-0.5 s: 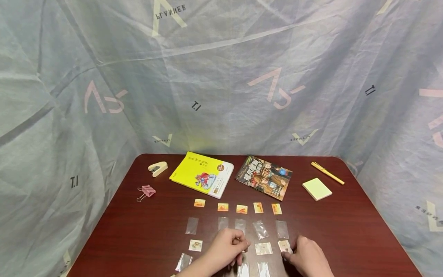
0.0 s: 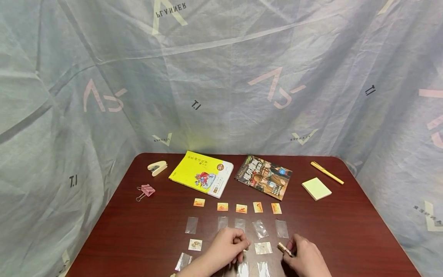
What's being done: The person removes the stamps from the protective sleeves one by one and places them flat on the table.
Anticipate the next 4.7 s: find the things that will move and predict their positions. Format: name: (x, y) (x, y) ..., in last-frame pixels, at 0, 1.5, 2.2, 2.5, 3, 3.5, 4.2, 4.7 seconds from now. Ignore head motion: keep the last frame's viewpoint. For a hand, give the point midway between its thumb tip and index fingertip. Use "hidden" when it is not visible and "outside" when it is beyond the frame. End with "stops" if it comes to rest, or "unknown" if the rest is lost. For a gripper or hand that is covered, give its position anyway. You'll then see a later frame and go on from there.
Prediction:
white illustrated postage stamp: (284, 249) (254, 233) (254, 234) (252, 238) stops
clear plastic stamp sleeve: (285, 250) (255, 234) (256, 236) (255, 239) (255, 239) (255, 239) (257, 243) (259, 245)
left hand: (251, 247) (251, 228) (251, 232) (249, 237) (251, 237) (250, 237) (251, 236) (249, 232)
right hand: (290, 254) (257, 234) (256, 235) (255, 239) (253, 238) (257, 237) (262, 245) (263, 246)

